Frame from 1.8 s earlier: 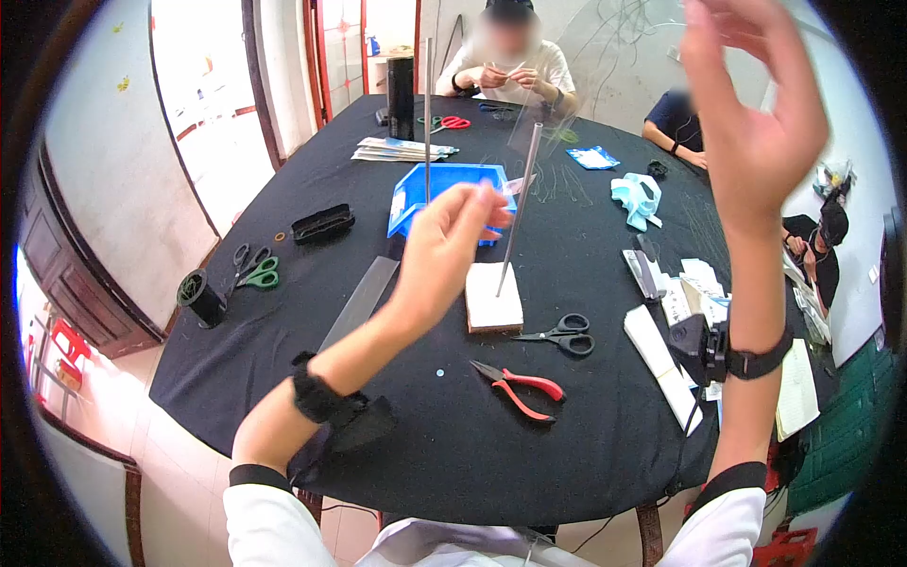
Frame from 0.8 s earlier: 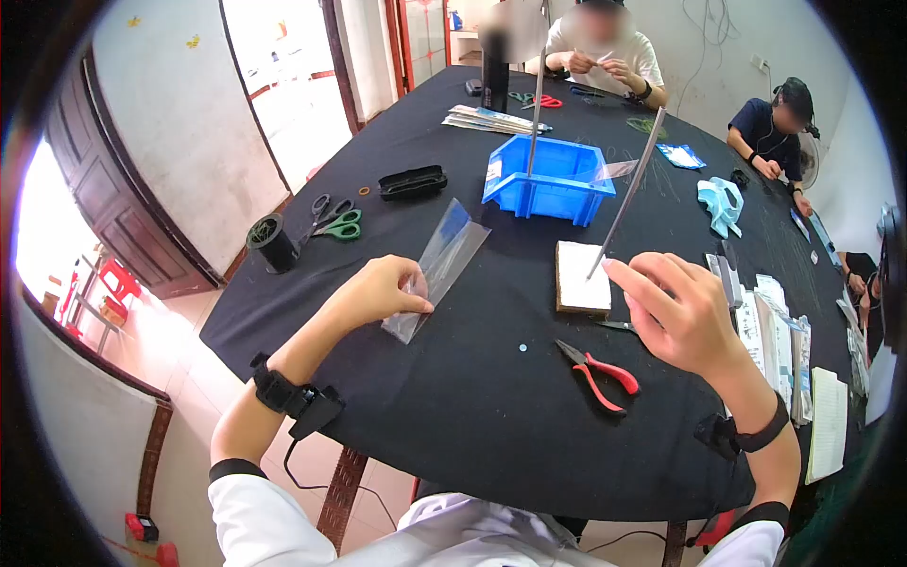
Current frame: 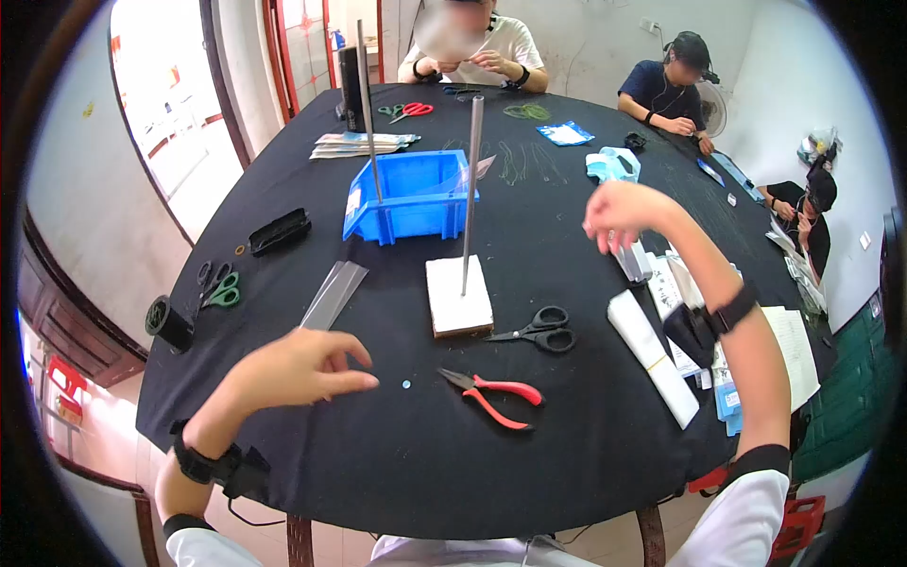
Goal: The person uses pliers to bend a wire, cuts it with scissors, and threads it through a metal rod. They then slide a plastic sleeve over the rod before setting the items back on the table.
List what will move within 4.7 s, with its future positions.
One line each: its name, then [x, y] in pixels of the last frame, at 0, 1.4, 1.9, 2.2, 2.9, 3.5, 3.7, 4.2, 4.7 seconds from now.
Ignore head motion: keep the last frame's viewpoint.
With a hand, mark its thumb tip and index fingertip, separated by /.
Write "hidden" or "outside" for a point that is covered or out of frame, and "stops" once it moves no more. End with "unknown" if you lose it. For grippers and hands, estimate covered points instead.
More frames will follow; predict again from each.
thin green wire: hidden [542, 168] [516, 355] [502, 347] [474, 350] [465, 346] [462, 350] [452, 345] [451, 348]
left hand: [371, 384]/[360, 369] [394, 350]/[408, 356] [509, 382]/[518, 377] [386, 250]/[455, 295] [465, 358]/[480, 370] [460, 349]/[471, 369] [456, 354]/[468, 372] [444, 347]/[456, 364] [444, 347]/[454, 366]
right hand: [588, 229]/[594, 237] [555, 159]/[560, 166] [548, 354]/[542, 340] [544, 361]/[547, 348] [495, 365]/[484, 353] [482, 350]/[468, 333] [480, 354]/[474, 344] [476, 336]/[481, 329] [606, 271]/[591, 295]

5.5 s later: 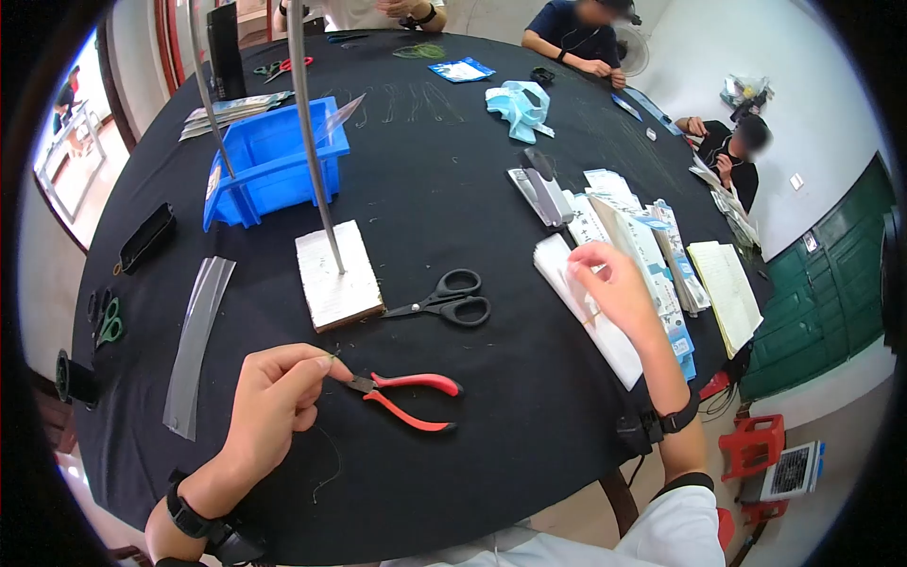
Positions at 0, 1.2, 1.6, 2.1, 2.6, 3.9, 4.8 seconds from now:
stack of printed packets: [645, 252] [643, 214] [658, 186] [630, 245] [633, 254] [621, 251] [629, 236]
right hand: [574, 268]/[579, 255] [659, 240]/[661, 219] [675, 227]/[676, 197] [637, 254]/[651, 244] [651, 252]/[656, 237] [587, 269]/[610, 238] [600, 282]/[628, 244]

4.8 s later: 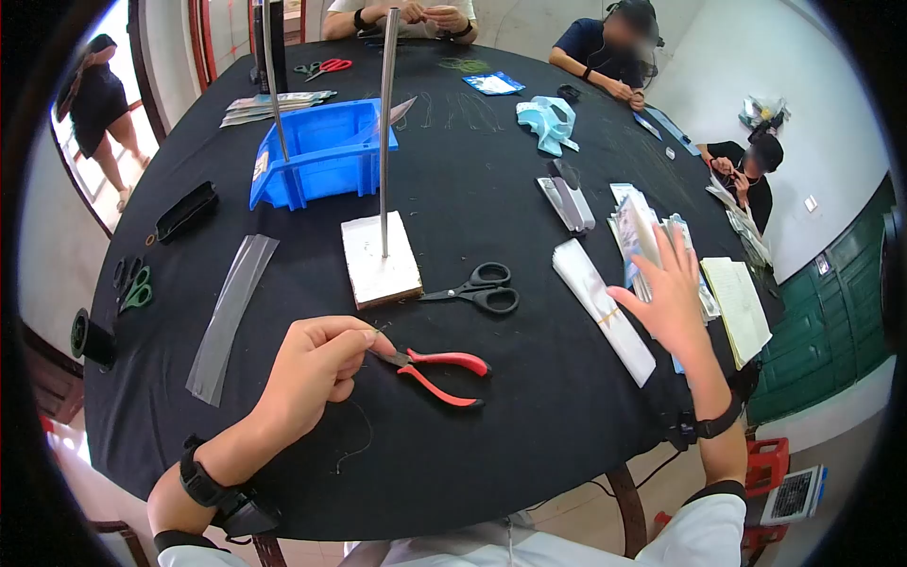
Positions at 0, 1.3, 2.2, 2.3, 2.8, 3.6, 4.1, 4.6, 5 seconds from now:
thin green wire: [376, 332] [377, 334] [376, 335] [377, 337] [381, 339] [381, 340] [392, 345] stops
banded bundle of white sleeves: [604, 312] [604, 312] [604, 312] [604, 312] [623, 319] [626, 304] stops
stack of printed packets: [645, 241] [650, 257] [658, 261] stops
left hand: [371, 333]/[388, 352] [369, 331]/[383, 354] [369, 333]/[383, 353] [369, 336]/[385, 354] [372, 339]/[386, 359] [369, 345]/[388, 360] [386, 349]/[402, 360] [381, 355]/[396, 365] [390, 360]/[399, 370]
right hand: [618, 280]/[644, 247] [651, 261]/[654, 241] [621, 254]/[642, 228] [609, 267]/[634, 230] [611, 309]/[624, 275] [419, 338]/[403, 312] [410, 348]/[401, 337] [413, 360]/[405, 343] [408, 354]/[400, 339]

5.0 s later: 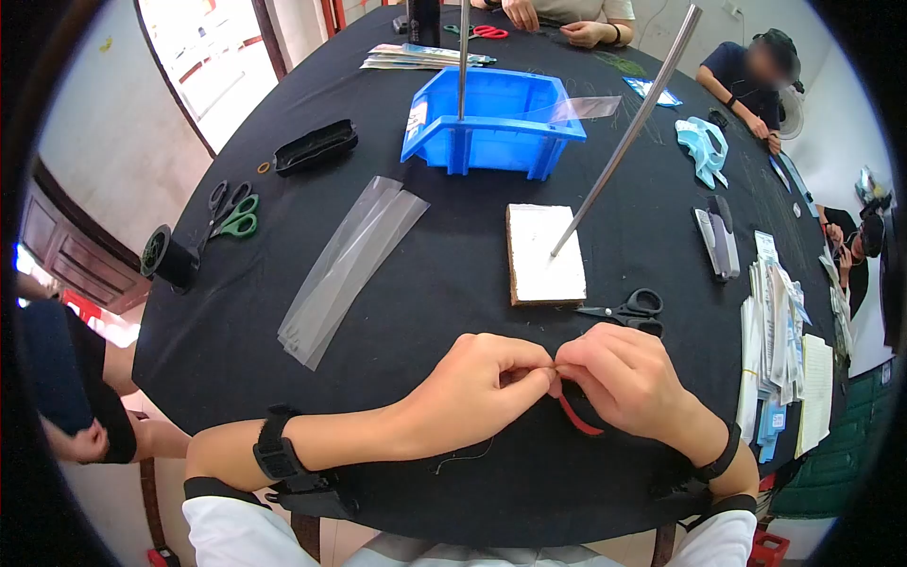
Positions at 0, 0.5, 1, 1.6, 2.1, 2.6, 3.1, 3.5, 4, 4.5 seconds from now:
clear plastic sleeve: [339, 261] [339, 261] [339, 261] [339, 261] [339, 261] [339, 285] [339, 282] [339, 287] [327, 285] [344, 304]
thin green wire: [554, 369] [556, 368] [556, 367] [565, 380] [465, 459] [472, 456] stops
left hand: [548, 377]/[548, 387] [544, 375]/[544, 387] [545, 376]/[545, 388] [553, 388]/[555, 397] [544, 389]/[549, 395] [539, 369]/[546, 377] [533, 358]/[544, 372] [536, 357]/[546, 372] [543, 370]/[549, 386] [545, 385]/[548, 391]
right hand: [566, 375]/[568, 359] [570, 370]/[569, 360] [570, 359]/[573, 346] [571, 323]/[569, 317] [372, 240]/[339, 228] [365, 240]/[333, 226] [360, 244]/[330, 228] [353, 241]/[337, 228] [328, 208]/[315, 206] [379, 264]/[345, 253]

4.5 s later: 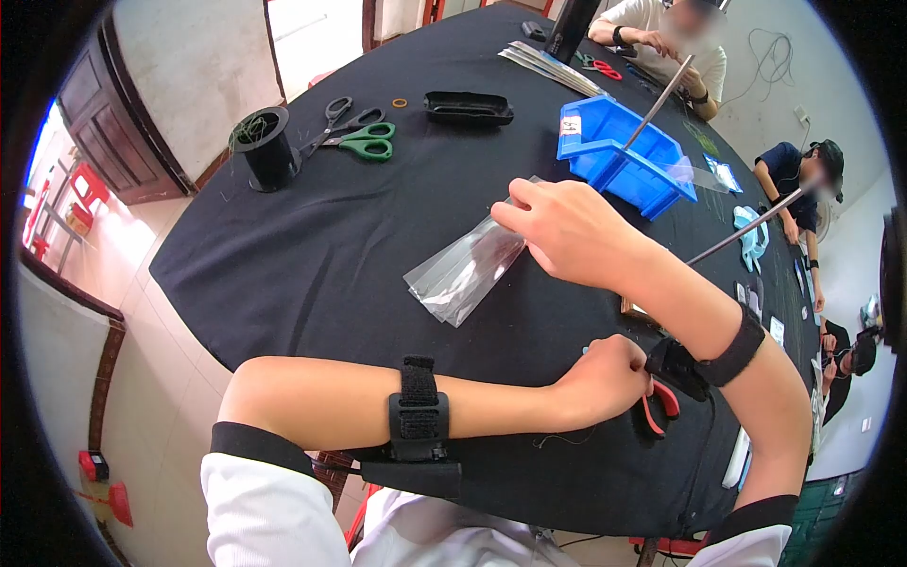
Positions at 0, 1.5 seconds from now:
clear plastic sleeve: [479, 265] [551, 247]
thin green wire: [560, 438] [659, 359]
left hand: [645, 380]/[639, 388] [659, 357]/[656, 374]
right hand: [534, 240]/[512, 218] [690, 344]/[688, 336]

